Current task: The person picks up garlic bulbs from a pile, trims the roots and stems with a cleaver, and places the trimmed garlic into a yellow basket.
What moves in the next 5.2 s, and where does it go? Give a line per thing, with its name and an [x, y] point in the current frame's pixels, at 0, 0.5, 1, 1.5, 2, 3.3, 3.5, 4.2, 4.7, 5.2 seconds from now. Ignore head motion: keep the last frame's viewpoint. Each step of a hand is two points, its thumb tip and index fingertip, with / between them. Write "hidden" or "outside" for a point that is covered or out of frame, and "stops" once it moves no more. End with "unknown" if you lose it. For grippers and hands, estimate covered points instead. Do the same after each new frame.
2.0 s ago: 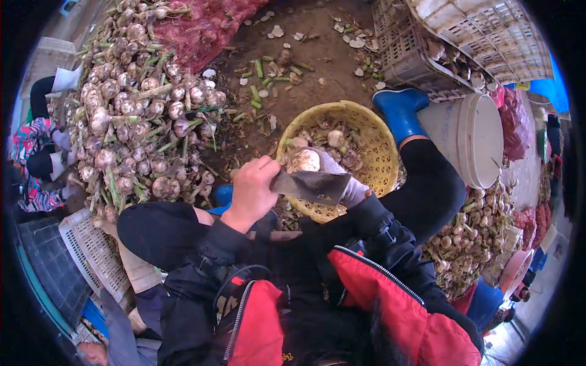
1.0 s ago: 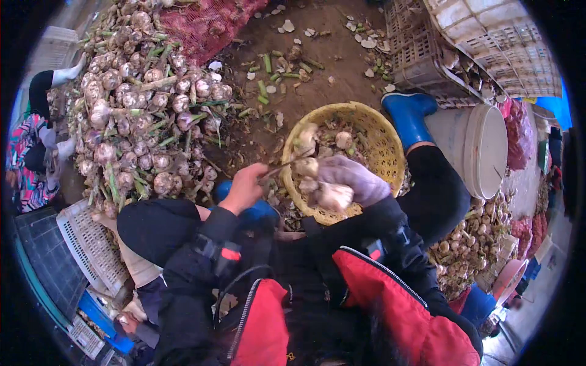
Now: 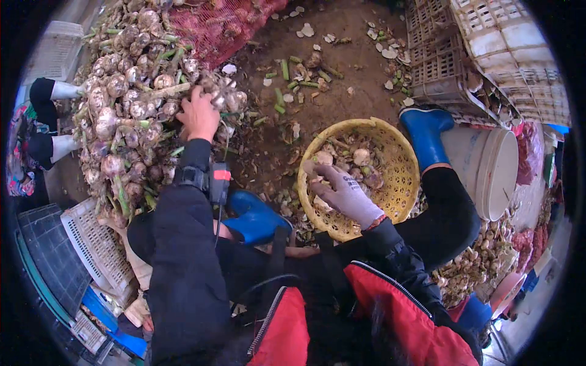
steel cleaver: [288, 160] [276, 145] [340, 214] [284, 157] [289, 171] [289, 149] [331, 192] [244, 145] [298, 146] [343, 218]
small garlic bulb: hidden [316, 171] [331, 190] [342, 175] [382, 165] hidden hidden hidden hidden hidden
pinkish garlic bulb: hidden hidden hidden hidden hidden [317, 179] [330, 186] [329, 186] hidden hidden
garlic bulb with green stem: hidden hidden hidden hidden hidden hidden hidden hidden [303, 164] [337, 192]
left hand: [212, 110]/[208, 100] [302, 174]/[301, 165] [301, 213]/[306, 202] [296, 200]/[294, 194] [293, 195]/[294, 188] [304, 196]/[310, 181] [312, 201]/[312, 193] [238, 164]/[237, 155] [301, 172]/[300, 159] [307, 213]/[310, 204]
right hand: [315, 186]/[320, 169] [307, 186]/[310, 155] [319, 216]/[322, 183] [326, 185]/[328, 165] [381, 168]/[379, 148] [326, 195]/[314, 175] [327, 202]/[319, 179] [329, 197]/[339, 164] [305, 188]/[315, 155] [319, 209]/[330, 174]

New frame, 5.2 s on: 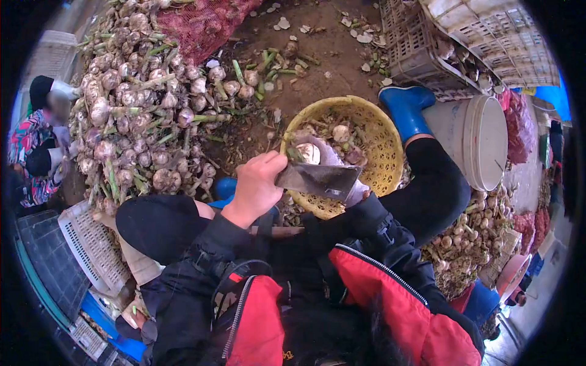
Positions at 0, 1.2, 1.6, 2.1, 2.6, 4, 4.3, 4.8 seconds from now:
steel cleaver: [317, 180] [269, 149] [282, 125] hidden hidden [216, 104] [225, 106] [321, 164]
purple garlic bulb with green stem: [186, 116] [186, 116] [186, 116] [201, 103] [223, 121] hidden hidden hidden
large white garlic bulb: hidden hidden hidden hidden hidden hidden [257, 114] [312, 137]
left hand: [280, 178]/[282, 166] [260, 165]/[258, 157] [274, 138]/[271, 129] [211, 106]/[207, 99] [228, 124]/[223, 116] [225, 121]/[217, 113] [248, 114]/[256, 113] [284, 163]/[284, 153]
right hand: [292, 172]/[300, 137] [300, 168]/[294, 159] [302, 146]/[308, 125] [330, 109]/[327, 106] [505, 159]/[508, 162] [344, 135]/[346, 118] [308, 140]/[318, 109] [301, 164]/[316, 119]

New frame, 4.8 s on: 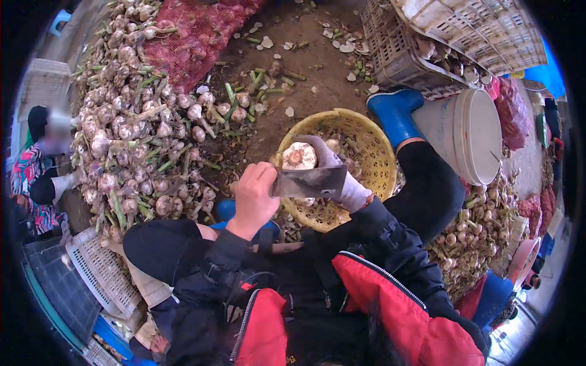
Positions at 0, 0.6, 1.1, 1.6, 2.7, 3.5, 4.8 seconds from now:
steel cleaver: [309, 182] [247, 166] [262, 134] [252, 137] [286, 174] hidden [209, 143]
large white garlic bulb: [299, 157] [297, 175] [309, 166] hidden hidden hidden hidden
large garlic bulb with thick stem: hidden hidden hidden [287, 156] [297, 167] [309, 166] hidden
left hand: [275, 184]/[273, 176] [246, 180]/[244, 169] [277, 155]/[276, 151] [277, 167]/[273, 162] [277, 187]/[278, 174] [234, 174]/[231, 168] [222, 163]/[216, 160]
right hand: [290, 184]/[300, 140] [293, 195]/[288, 157] [296, 169]/[302, 144] [282, 157]/[284, 146] [291, 186]/[292, 157] [297, 183]/[310, 148] [282, 173]/[287, 154]

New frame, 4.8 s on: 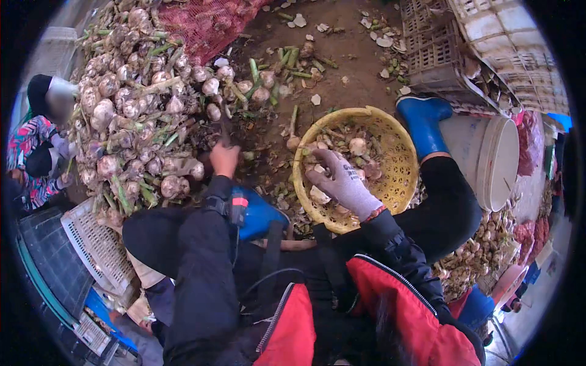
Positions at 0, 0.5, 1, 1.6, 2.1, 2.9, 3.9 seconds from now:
steel cleaver: [224, 124] [266, 127] [277, 143] [232, 123] [293, 157] [331, 190] [281, 156]
small garlic bulb with long stem: [293, 143] [318, 165] [323, 189] [402, 95] hidden hidden hidden
garlic bulb with green stem: hidden hidden [233, 166] [278, 155] [309, 148] [330, 200] [335, 205]
left hand: [236, 146]/[230, 143] [290, 164]/[283, 157] [309, 186]/[313, 173] [235, 140]/[228, 133] [286, 161]/[292, 146] [297, 200]/[294, 188] [271, 185]/[273, 171]
right hand: [311, 176]/[316, 153] [315, 173]/[314, 165] [330, 203]/[316, 172] [406, 120]/[412, 101] [307, 168]/[309, 139] [319, 200]/[316, 171] [328, 186]/[326, 177]

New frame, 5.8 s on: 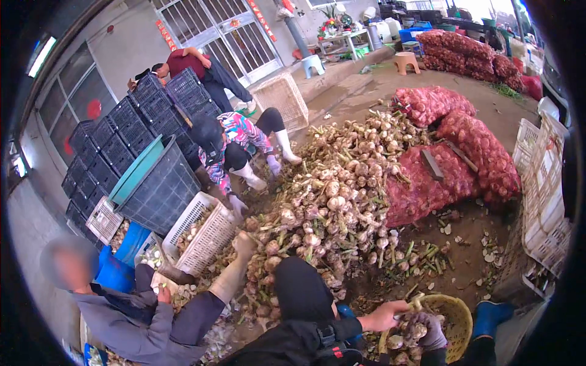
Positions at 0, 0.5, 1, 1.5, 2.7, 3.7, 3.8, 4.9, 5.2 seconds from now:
steel cleaver: hidden [405, 282] [414, 319] [413, 305] hidden hidden hidden [410, 285] [412, 287]
left hand: [395, 320]/[405, 310] [406, 312]/[411, 307] [397, 318]/[402, 312] [389, 316]/[394, 310] [385, 317]/[385, 312] [385, 322]/[388, 317] [385, 323]/[388, 318] [402, 294]/[398, 290] [406, 301]/[403, 295]
right hand: [412, 330]/[415, 325] [415, 316]/[415, 306] [407, 324]/[411, 310] [411, 323]/[416, 309] [401, 325]/[403, 316] [402, 325]/[400, 318] [401, 326]/[401, 318] [402, 322]/[412, 317] [407, 318]/[416, 311]

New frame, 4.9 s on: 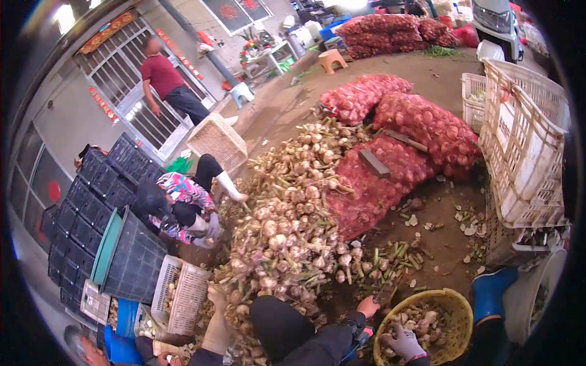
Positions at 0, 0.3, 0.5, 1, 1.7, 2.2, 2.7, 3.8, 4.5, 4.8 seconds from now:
steel cleaver: [386, 293] [393, 290] [395, 291] [386, 301] [379, 312] [352, 305] [363, 307] [234, 228] [365, 316] [366, 317]
garlic bulb with long pale stem: hidden hidden hidden hidden [386, 344] [384, 344] [388, 341] stops
left hand: [380, 304]/[376, 301] [390, 306]/[386, 300] [390, 309]/[386, 303] [385, 324]/[384, 318] [384, 339]/[386, 332] [368, 323]/[366, 322] [369, 324]/[367, 322] [255, 250]/[257, 245] [370, 329]/[370, 328] [370, 330]/[371, 328]
right hand: [382, 338]/[395, 328] [385, 334]/[396, 322] [389, 333]/[397, 321] [392, 326]/[397, 319] [386, 333]/[381, 331] [378, 339]/[378, 330] [385, 335]/[383, 331] [391, 328]/[389, 325] stops

